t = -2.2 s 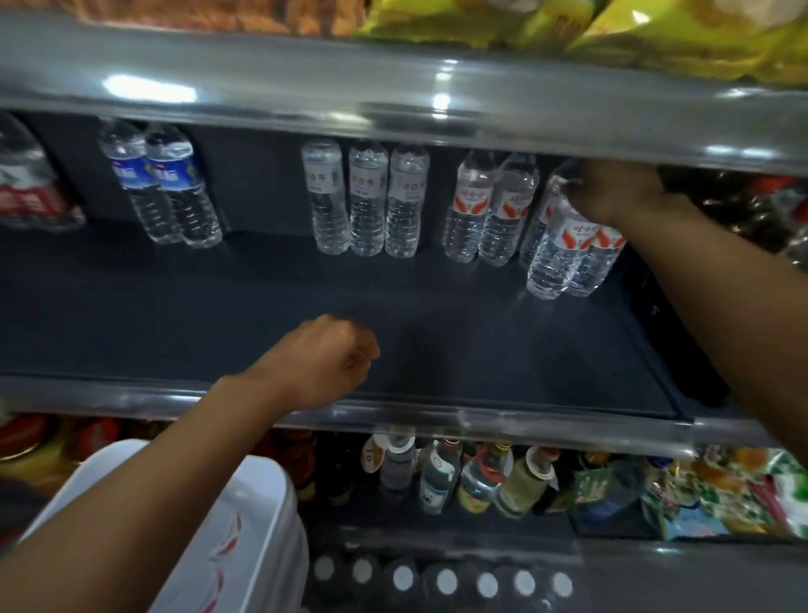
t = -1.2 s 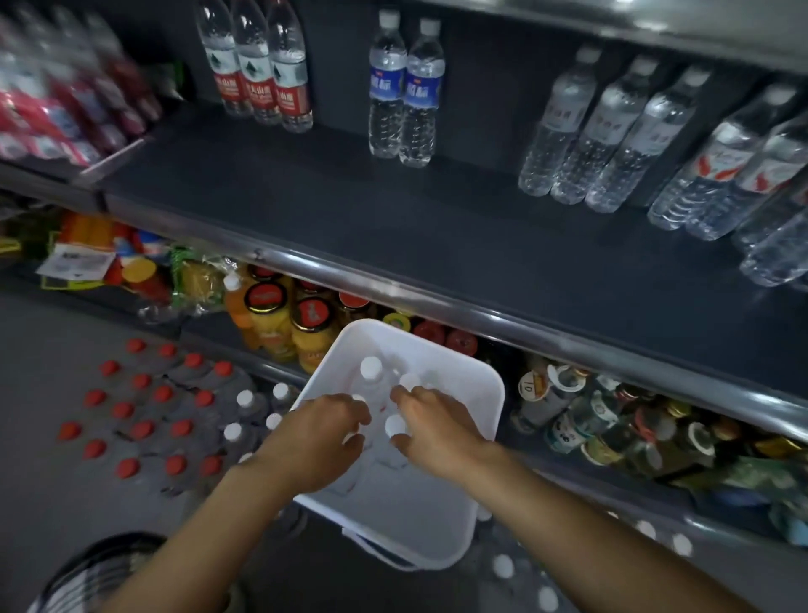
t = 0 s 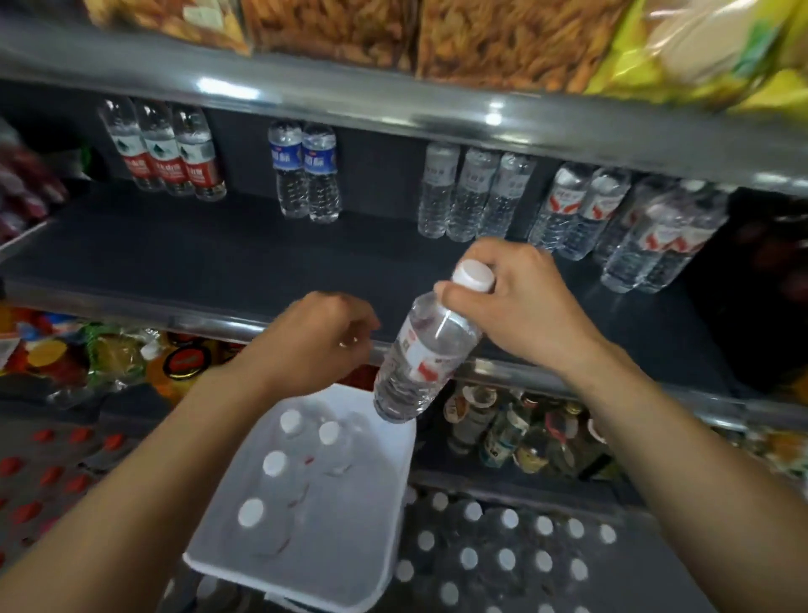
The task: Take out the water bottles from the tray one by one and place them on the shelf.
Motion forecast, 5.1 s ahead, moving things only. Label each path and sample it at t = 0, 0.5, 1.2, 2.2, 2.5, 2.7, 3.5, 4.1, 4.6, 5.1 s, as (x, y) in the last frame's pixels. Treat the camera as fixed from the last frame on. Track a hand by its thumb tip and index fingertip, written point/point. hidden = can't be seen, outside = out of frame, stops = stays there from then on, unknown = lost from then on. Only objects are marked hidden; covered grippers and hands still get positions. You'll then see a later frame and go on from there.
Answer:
water bottle with red and white label: (429, 344) (608, 316) (624, 295) (609, 235) stops
left hand: (367, 337)/(378, 327) (547, 298)/(554, 288) (565, 294)/(572, 287) (552, 301)/(557, 299) (557, 299)/(561, 295) (559, 299)/(563, 296) (564, 288)/(567, 284) (387, 391)/(391, 392) (235, 480)/(254, 465) (218, 485)/(234, 473)
right hand: (435, 283)/(464, 292) (625, 233)/(660, 257) (654, 250)/(650, 247) (635, 194)/(626, 185) (641, 184)/(631, 181) (646, 177)/(631, 173) (619, 237)/(597, 219) (425, 394)/(415, 382) (256, 492)/(249, 465) (244, 527)/(245, 502)

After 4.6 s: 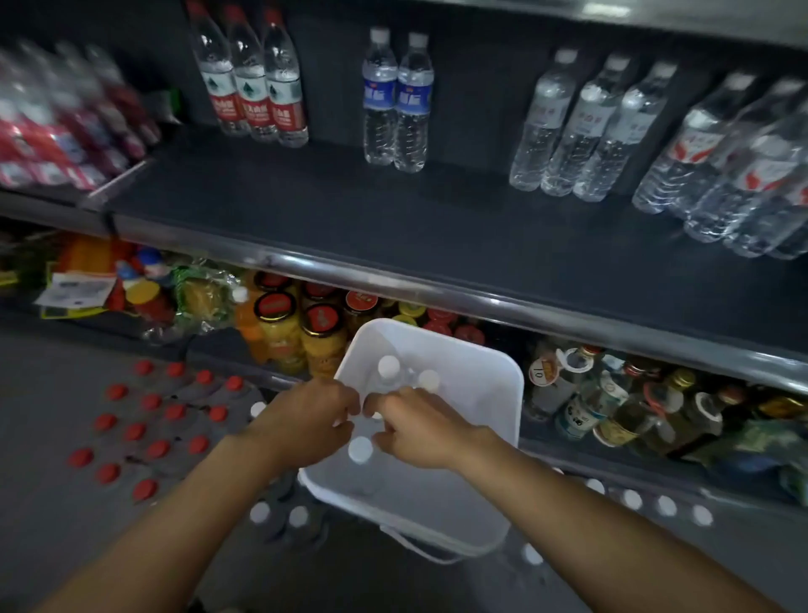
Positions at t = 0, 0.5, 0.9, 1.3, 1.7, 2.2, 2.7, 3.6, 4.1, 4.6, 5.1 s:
water bottle with red and white label: (366, 468) (373, 466) (407, 447) (464, 419) (523, 367) (685, 289) (787, 244) (733, 218) (714, 179) (711, 170) (716, 171)
left hand: (352, 416)/(365, 404) (335, 420)/(346, 410) (361, 395)/(372, 383) (419, 360)/(430, 347) (477, 291)/(486, 289) (609, 236)/(618, 228) (695, 231)/(700, 227) (681, 230)/(685, 226) (654, 245)/(660, 242) (648, 241)/(653, 237) (648, 239)/(654, 236)
right hand: (369, 430)/(359, 404) (352, 464)/(350, 441) (402, 435)/(408, 418) (467, 391)/(479, 380) (537, 303)/(569, 306) (747, 179)/outside outside (796, 171)/(776, 152) (769, 131)/(750, 116) (772, 115)/(747, 104) (783, 111)/(754, 97)

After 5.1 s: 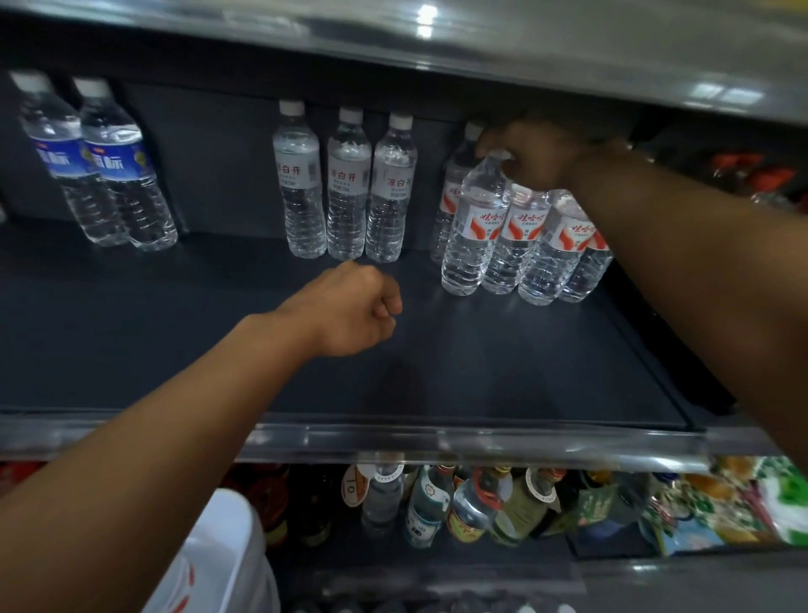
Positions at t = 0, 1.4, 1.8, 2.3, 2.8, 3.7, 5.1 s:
water bottle with red and white label: hidden (142, 583) (142, 578) (72, 584) (152, 469) (566, 373) (482, 250)
left hand: (389, 319)/(400, 312) outside/(1, 579) outside/(5, 564) outside outside/(45, 424) (436, 377)/(452, 363) (397, 358)/(410, 350)
right hand: (509, 160)/(482, 146) (95, 594)/(104, 537) (87, 585)/(104, 552) outside/(47, 528) (50, 322)/(201, 369) (613, 293)/(606, 259) (501, 179)/(484, 168)

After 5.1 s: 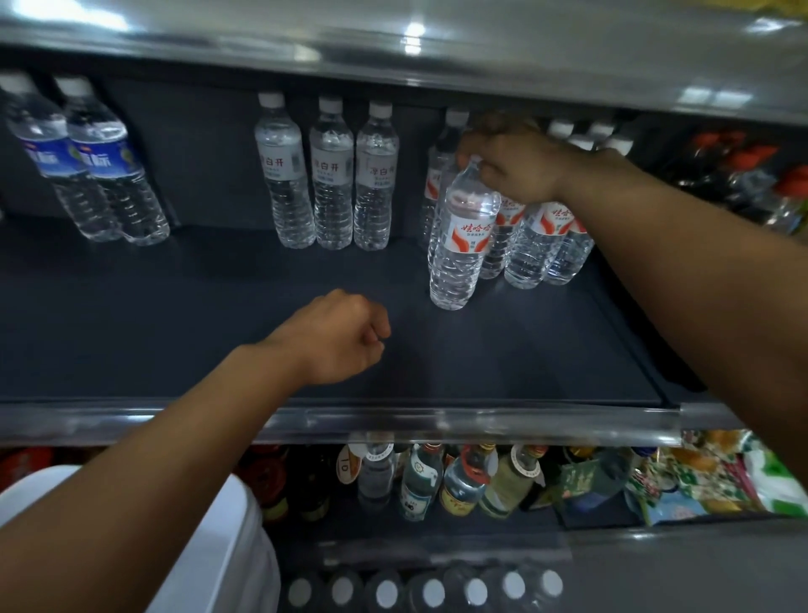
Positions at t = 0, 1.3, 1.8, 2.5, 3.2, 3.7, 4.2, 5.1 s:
water bottle with red and white label: outside outside outside (60, 549) (554, 362) (564, 284) (515, 238) (511, 235)
left hand: (377, 344)/(390, 336) outside outside outside/(0, 534) (378, 448)/(392, 436) (456, 392)/(467, 387) (440, 376)/(449, 371) (376, 396)/(391, 384)
right hand: (477, 166)/(462, 156) outside outside (23, 496)/(77, 475) (616, 299)/(624, 251) (596, 228)/(594, 199) (532, 176)/(527, 156) (496, 241)/(485, 202)

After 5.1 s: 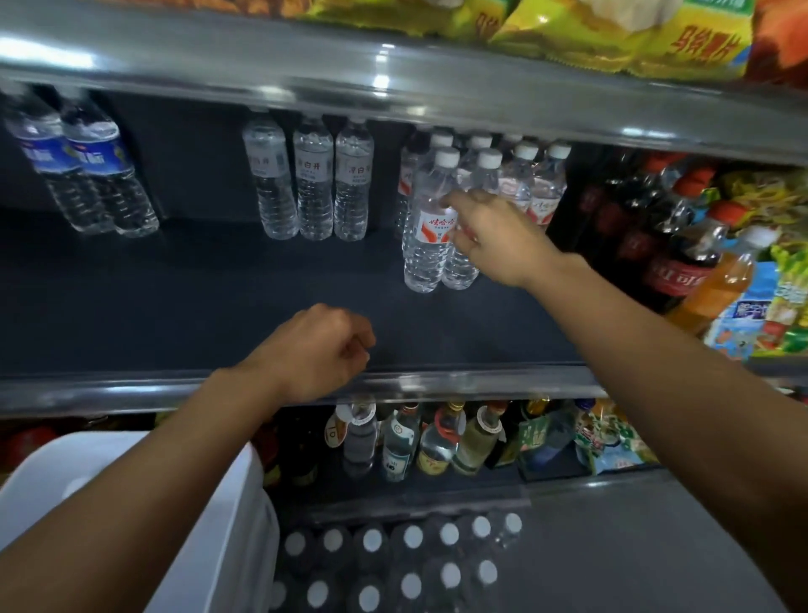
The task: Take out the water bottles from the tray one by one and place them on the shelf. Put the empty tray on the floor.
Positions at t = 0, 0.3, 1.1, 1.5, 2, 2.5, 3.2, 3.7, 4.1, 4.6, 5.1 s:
water bottle with red and white label: (91, 508) (91, 508) (101, 518) (103, 524) (118, 476) (412, 350) (565, 283) (528, 244) (519, 231) (502, 245) (502, 245)
left hand: (363, 355)/(375, 346) (197, 422)/(202, 426) outside/(0, 523) outside/(31, 487) (50, 408)/(79, 404) (322, 331)/(340, 323) (484, 315)/(492, 312) (475, 314)/(481, 310) (464, 313)/(469, 309) (432, 315)/(441, 312) (199, 412)/(218, 406)
right hand: (458, 229)/(448, 197) (268, 371)/(260, 344) (89, 507)/(72, 467) (72, 514)/(95, 485) (86, 404)/(153, 401) (442, 276)/(439, 268) (593, 225)/(583, 208) (548, 192)/(535, 183) (534, 175)/(522, 168) (536, 188)/(521, 162) (267, 397)/(260, 400)

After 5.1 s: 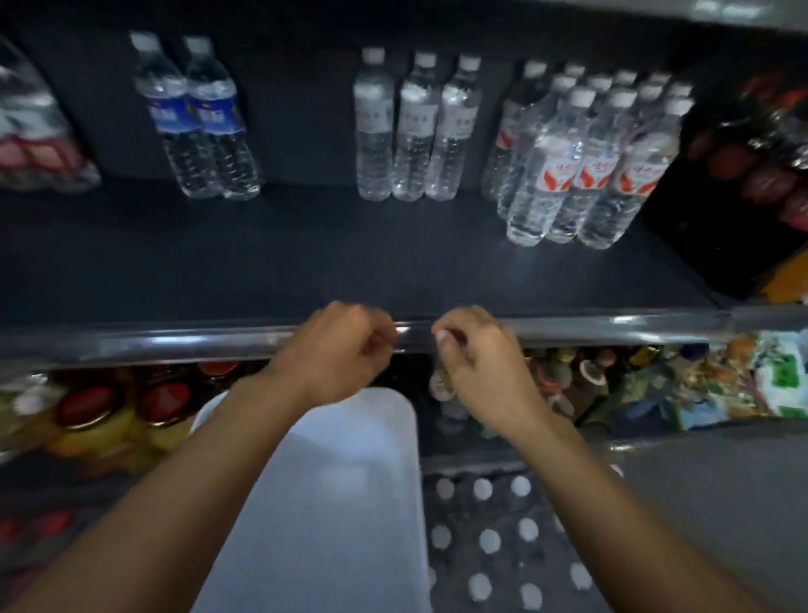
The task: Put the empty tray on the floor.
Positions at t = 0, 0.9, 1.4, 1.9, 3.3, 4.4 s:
white plastic tray: (322, 506) (322, 506) (322, 506) (300, 522) (794, 604) outside
left hand: (385, 346)/(396, 341) (196, 478)/(213, 477) (152, 549)/(160, 554) (181, 462)/(158, 466) (720, 366)/(671, 399) outside
right hand: (447, 330)/(437, 335) (286, 499)/(302, 516) (302, 581)/(319, 593) (421, 485)/(454, 489) outside outside

